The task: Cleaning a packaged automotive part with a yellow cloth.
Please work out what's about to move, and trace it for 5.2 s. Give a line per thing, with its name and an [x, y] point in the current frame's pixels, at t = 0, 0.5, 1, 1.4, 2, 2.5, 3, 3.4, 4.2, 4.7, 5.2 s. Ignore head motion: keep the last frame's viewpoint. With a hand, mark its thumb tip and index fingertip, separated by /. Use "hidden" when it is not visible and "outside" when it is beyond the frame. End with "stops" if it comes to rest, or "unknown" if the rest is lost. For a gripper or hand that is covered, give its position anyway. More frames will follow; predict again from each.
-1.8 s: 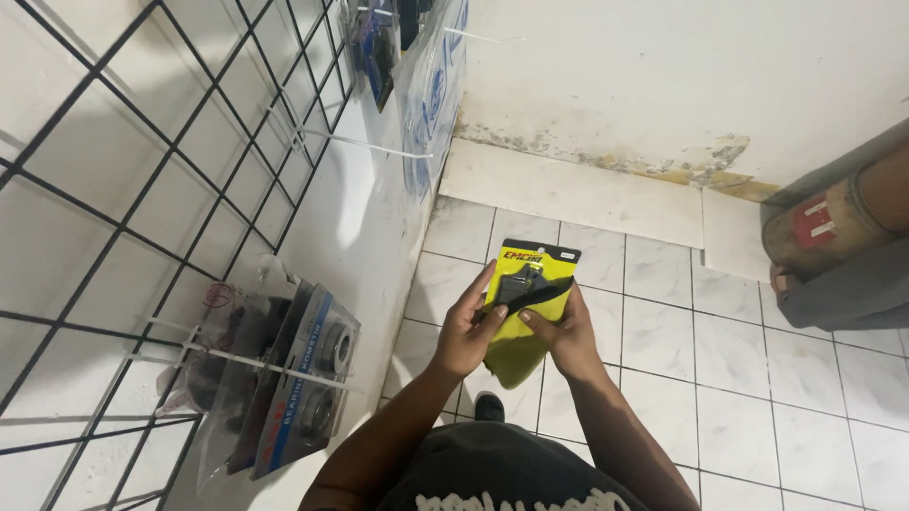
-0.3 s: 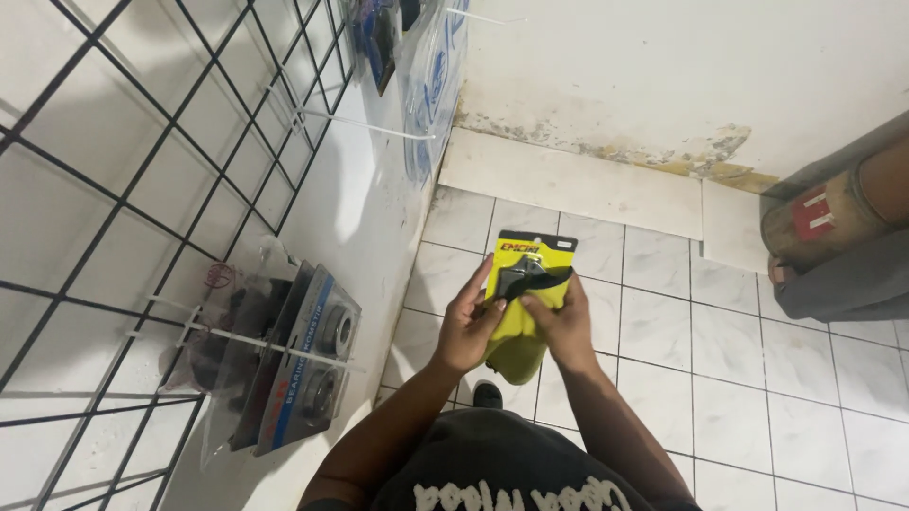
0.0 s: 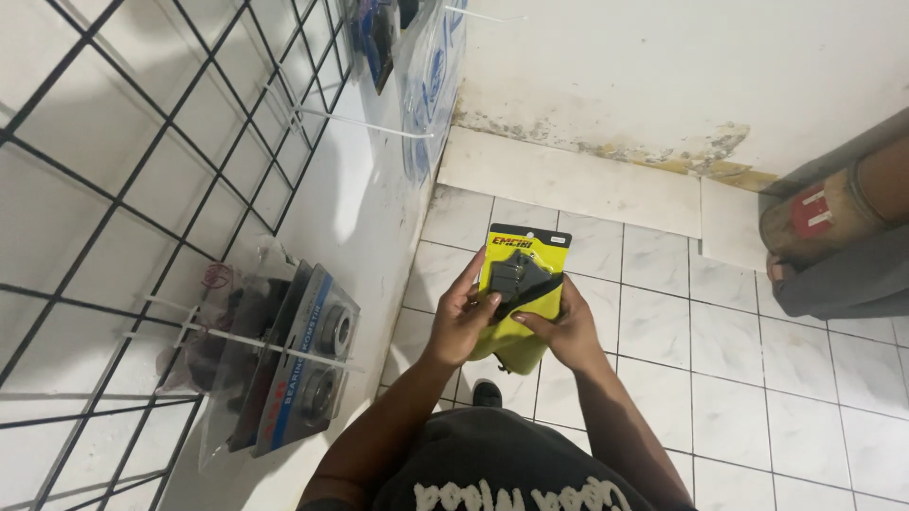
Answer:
yellow and black brake pad package: [523, 264] [530, 265] [522, 262] [526, 261] [521, 259] [520, 259] [520, 259] [518, 261] [517, 272] [508, 271] [524, 285]
left hand: [503, 297]/[485, 246] [508, 300]/[487, 248] [503, 297]/[479, 248] [502, 296]/[486, 250] [480, 294]/[477, 254] [482, 300]/[479, 254] [482, 300]/[478, 257] [505, 306]/[480, 254] [516, 310]/[479, 250] [510, 303]/[474, 246] [519, 319]/[490, 252]
right hand: [512, 320]/[532, 280] [511, 313]/[534, 272] [499, 307]/[529, 267] [496, 309]/[538, 263] [502, 303]/[540, 244] [508, 304]/[546, 234] [511, 302]/[546, 234] [509, 309]/[536, 251] [536, 324]/[533, 295] [533, 299]/[540, 294] [543, 311]/[538, 298]

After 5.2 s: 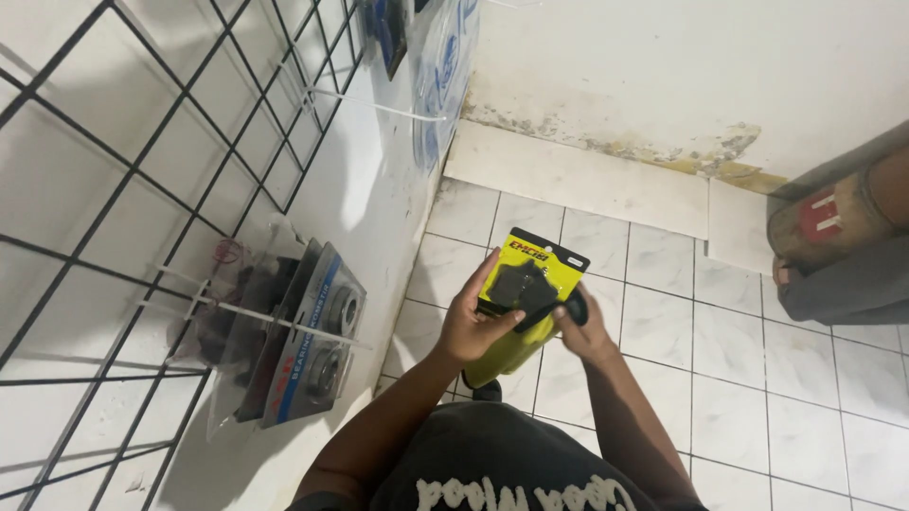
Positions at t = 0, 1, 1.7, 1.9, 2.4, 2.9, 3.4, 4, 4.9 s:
yellow and black brake pad package: [531, 280] [520, 258] [511, 267] [507, 259] [516, 262] [512, 258] [523, 261] [514, 263] [514, 270]
yellow cloth with dark backing: [520, 341] [518, 320] [531, 317] [562, 298] [546, 301] [546, 299] [549, 310] [541, 316] [534, 323]
left hand: [525, 313]/[498, 246] [505, 288]/[457, 239] [501, 289]/[453, 232] [496, 285]/[444, 231] [506, 287]/[456, 232] [504, 285]/[448, 225] [509, 287]/[462, 224] [505, 291]/[458, 228] [501, 293]/[457, 231]
right hand: [549, 306]/[544, 294] [538, 283]/[542, 284] [554, 297]/[559, 284] [606, 272]/[598, 265] [540, 284]/[548, 273] [546, 274]/[549, 283] [557, 261]/[561, 271] [542, 291]/[545, 281] [530, 301]/[536, 285]

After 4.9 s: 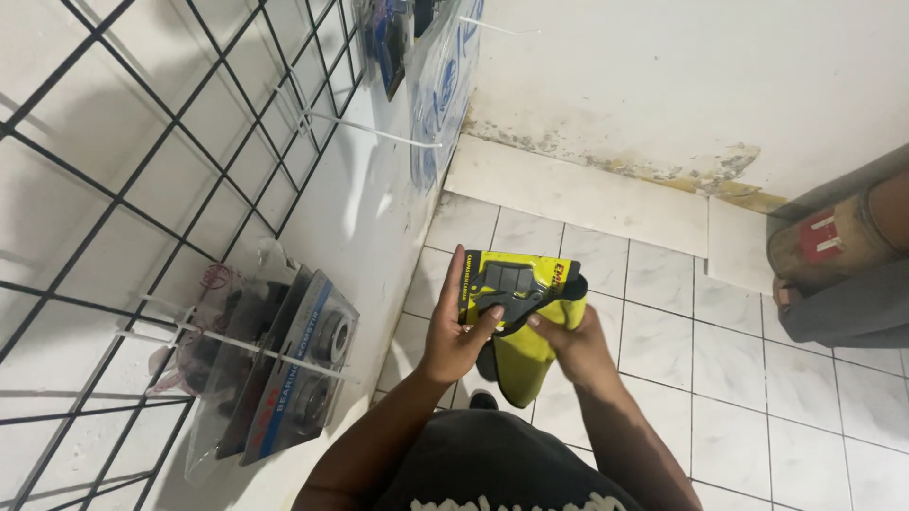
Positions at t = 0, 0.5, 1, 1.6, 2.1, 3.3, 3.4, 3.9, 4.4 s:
yellow and black brake pad package: [516, 288] [528, 301] [526, 300] [521, 297] [528, 301] [534, 312] stops
yellow cloth with dark backing: [534, 341] [552, 335] [543, 337] [539, 351] [547, 347] [564, 336] stops
left hand: [502, 311]/[460, 247] [507, 324]/[476, 257] [505, 324]/[477, 259] [508, 322]/[467, 258] [513, 326]/[475, 260] [516, 337]/[501, 272] stops
right hand: [531, 319]/[538, 302] [546, 331]/[548, 314] [540, 324]/[545, 295] [535, 322]/[545, 304] [546, 322]/[555, 313] [573, 321]/[569, 310] [570, 322]/[568, 310] [570, 313]/[573, 307] [573, 309]/[566, 309]

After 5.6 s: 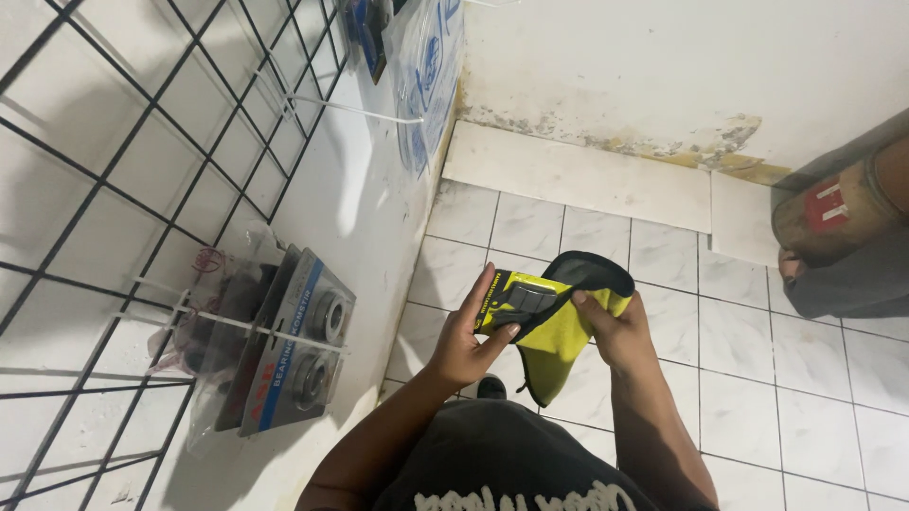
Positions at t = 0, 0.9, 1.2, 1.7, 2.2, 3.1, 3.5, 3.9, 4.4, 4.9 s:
yellow and black brake pad package: [527, 301] [527, 309] [522, 304] [527, 308] [528, 309] [520, 279] stops
yellow cloth with dark backing: [565, 325] [566, 324] [559, 324] [562, 322] [564, 319] [549, 309] [543, 314] [544, 317] [543, 320] [540, 311]
left hand: [513, 329]/[493, 265] [515, 336]/[495, 277] [511, 331]/[487, 269] [514, 335]/[494, 277] [513, 335]/[493, 280] [505, 308]/[476, 247] [510, 310]/[483, 251] [511, 313]/[480, 258] [526, 323]/[476, 251] [497, 311]/[487, 259]
right hand: [576, 290]/[576, 289] [568, 294]/[571, 283] [567, 297]/[569, 288] [569, 294]/[571, 286] [566, 290]/[569, 282] [537, 294]/[549, 276] [536, 295]/[552, 275] [533, 300]/[554, 274] [542, 281]/[577, 239] [534, 299]/[572, 235]

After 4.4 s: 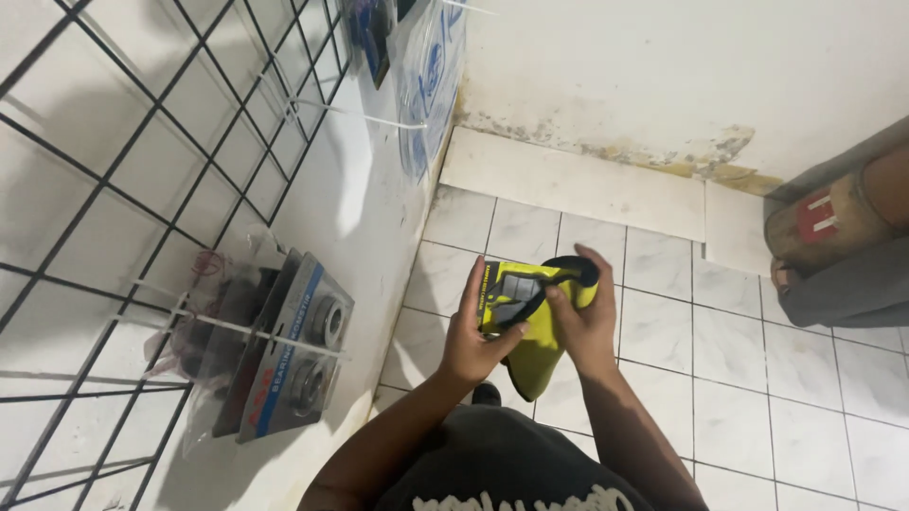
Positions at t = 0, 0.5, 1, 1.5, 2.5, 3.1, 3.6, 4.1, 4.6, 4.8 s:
yellow cloth with dark backing: [544, 326] [541, 318] [551, 303] [549, 305] [555, 295] [552, 300] stops
left hand: [527, 329]/[479, 257] [498, 317]/[489, 264] [506, 327]/[501, 283] [506, 328]/[501, 283] [514, 336]/[501, 287] [511, 332]/[497, 286] stops
right hand: [543, 288]/[578, 247] [535, 305]/[573, 242] [542, 304]/[571, 240] [541, 303]/[569, 241] [535, 303]/[559, 256] [534, 302]/[553, 269] [540, 307]/[553, 273] stops

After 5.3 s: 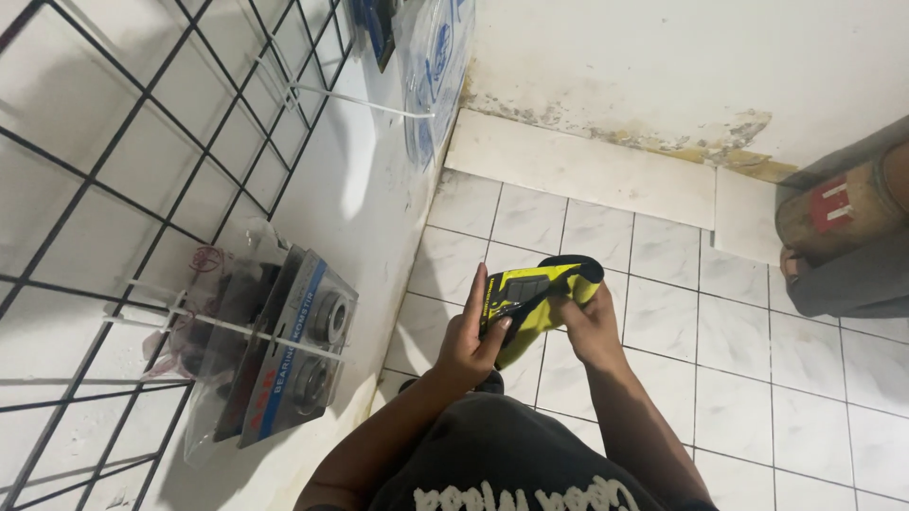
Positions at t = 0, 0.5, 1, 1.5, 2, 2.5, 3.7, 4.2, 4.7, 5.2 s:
yellow and black brake pad package: [525, 291] [519, 293] [523, 279] [509, 276] [512, 269] [509, 277] [511, 273] [516, 278] [515, 277] [507, 278]
yellow cloth with dark backing: [548, 308] [549, 316] [551, 314] [543, 312] [530, 321] [528, 326] [531, 331] [534, 327] [521, 338] [516, 330]
left hand: [504, 323]/[486, 266] [499, 324]/[482, 264] [512, 329]/[487, 270] [504, 307]/[461, 252] [500, 300]/[456, 244] [496, 306]/[455, 249] [498, 310]/[457, 250] [503, 314]/[462, 255] [500, 301]/[468, 244] [494, 295]/[470, 243]
right hand: [546, 296]/[555, 279] [554, 295]/[561, 287] [568, 279]/[575, 276] [555, 292]/[552, 288] [538, 300]/[538, 303] [543, 298]/[541, 303] [533, 313]/[542, 302] [537, 307]/[541, 301] [534, 304]/[538, 305] [531, 297]/[531, 297]

